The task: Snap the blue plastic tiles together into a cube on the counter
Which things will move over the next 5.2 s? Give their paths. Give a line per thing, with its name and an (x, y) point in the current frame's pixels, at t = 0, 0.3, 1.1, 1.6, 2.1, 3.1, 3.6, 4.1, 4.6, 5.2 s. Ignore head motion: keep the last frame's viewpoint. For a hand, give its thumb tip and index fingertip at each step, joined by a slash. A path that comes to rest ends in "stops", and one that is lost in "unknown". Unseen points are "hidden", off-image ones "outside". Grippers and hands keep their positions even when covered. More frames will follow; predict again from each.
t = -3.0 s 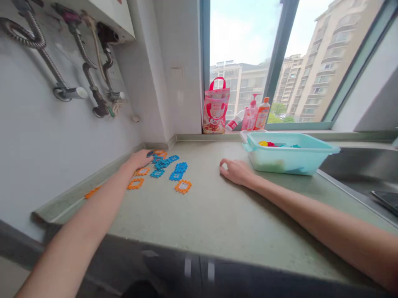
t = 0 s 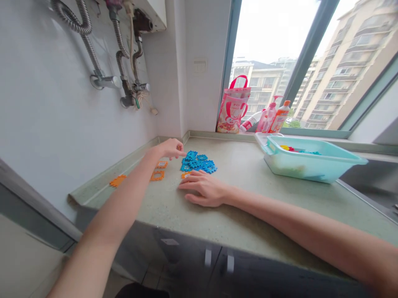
dark blue plastic tile stack: (206, 166) (200, 170) (270, 205) (281, 200) (273, 186) (288, 174) (265, 184) (264, 170) (255, 172) (265, 189)
blue plastic tile stack: (190, 162) (186, 158) (235, 183) (244, 186) (236, 175) (237, 169) (237, 174) (245, 178) (243, 179) (241, 185)
orange tile with white center: (185, 175) (184, 171) (169, 165) stops
left hand: (186, 156)/(180, 156) (183, 168)/(174, 164) (229, 167)/(231, 161) (239, 179)/(240, 172) (219, 174)/(221, 169) (221, 165)/(222, 156) (222, 174)/(222, 167) (230, 179)/(234, 172) (236, 183)/(231, 173) (233, 188)/(229, 178)
right hand: (186, 199)/(179, 193) (188, 152)/(183, 151) (231, 192)/(220, 176) (291, 199)/(274, 183) (288, 192)/(279, 185) (285, 178)/(275, 167) (275, 192)/(265, 182) (267, 177)/(262, 168) (256, 178)/(254, 171) (271, 197)/(261, 184)

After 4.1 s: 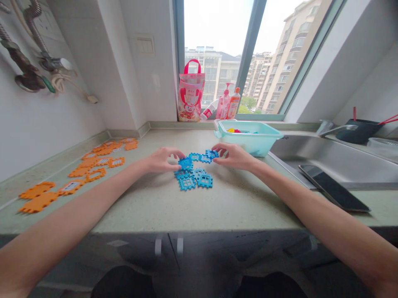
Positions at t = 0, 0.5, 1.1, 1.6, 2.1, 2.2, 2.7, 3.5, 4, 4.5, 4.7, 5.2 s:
dark blue plastic tile stack: (211, 155) (206, 157) (206, 172) (205, 176) (201, 172) (203, 170) (197, 176) (196, 173) stops
blue plastic tile stack: (185, 164) (185, 166) (182, 171) (179, 170) (179, 174) (178, 174) (182, 173) (175, 171) (178, 172) (181, 162) (192, 161) (196, 165)
left hand: (180, 168)/(185, 160) (185, 170)/(184, 162) (182, 176)/(182, 166) (177, 174)/(177, 165) (177, 183)/(181, 170) (179, 183)/(180, 170) (183, 182)/(182, 171) (173, 180)/(177, 169) (175, 180)/(181, 169) (180, 170)/(183, 160) (191, 168)/(193, 159) (192, 181)/(197, 157)
right hand: (213, 161)/(211, 153) (206, 163)/(206, 157) (210, 178)/(203, 168) (209, 185)/(204, 173) (204, 180)/(197, 169) (206, 176)/(200, 166) (199, 186)/(194, 172) (193, 180)/(197, 168) (202, 180)/(197, 167) (201, 180)/(198, 166) (201, 181)/(199, 161) (203, 180)/(197, 155)

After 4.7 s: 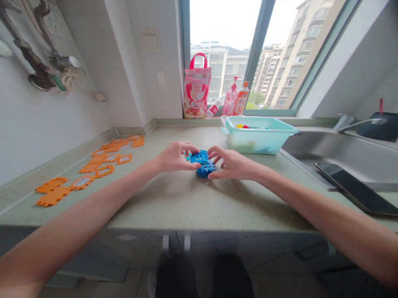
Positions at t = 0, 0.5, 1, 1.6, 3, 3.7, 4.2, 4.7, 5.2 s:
dark blue plastic tile stack: (206, 169) (204, 168) (205, 169) (239, 125) hidden hidden hidden hidden hidden
blue plastic tile stack: (199, 157) (204, 162) (204, 164) (239, 121) hidden hidden hidden hidden hidden
light blue plastic tile: (201, 153) (201, 153) (201, 153) (201, 153) (200, 153) (275, 107) hidden hidden hidden
light blue plastic tile: (191, 156) (191, 156) (191, 156) (191, 156) (189, 156) (188, 156) (189, 154) (175, 150) (177, 148)
left hand: (198, 165)/(200, 155) (199, 177)/(204, 153) (177, 144)/(184, 147) (177, 144)/(182, 149) (188, 160)/(187, 155) (187, 160)/(185, 155) (190, 159)/(188, 152) (173, 139)/(174, 135) (164, 136)/(164, 135)
right hand: (209, 178)/(207, 158) (210, 177)/(204, 151) (207, 179)/(189, 164) (240, 133)/(231, 117) (204, 158)/(201, 145) (276, 113)/(280, 109) (197, 161)/(194, 160) (187, 170)/(180, 153) (175, 154)/(174, 149)

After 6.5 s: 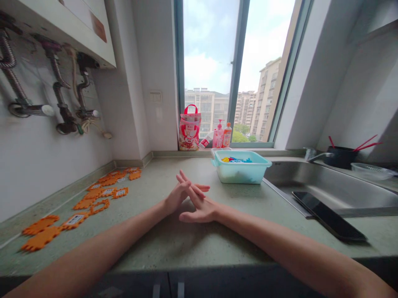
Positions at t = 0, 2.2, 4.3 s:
right hand: (179, 223)/(177, 179) (190, 201)/(184, 175) (198, 195)/(205, 199)

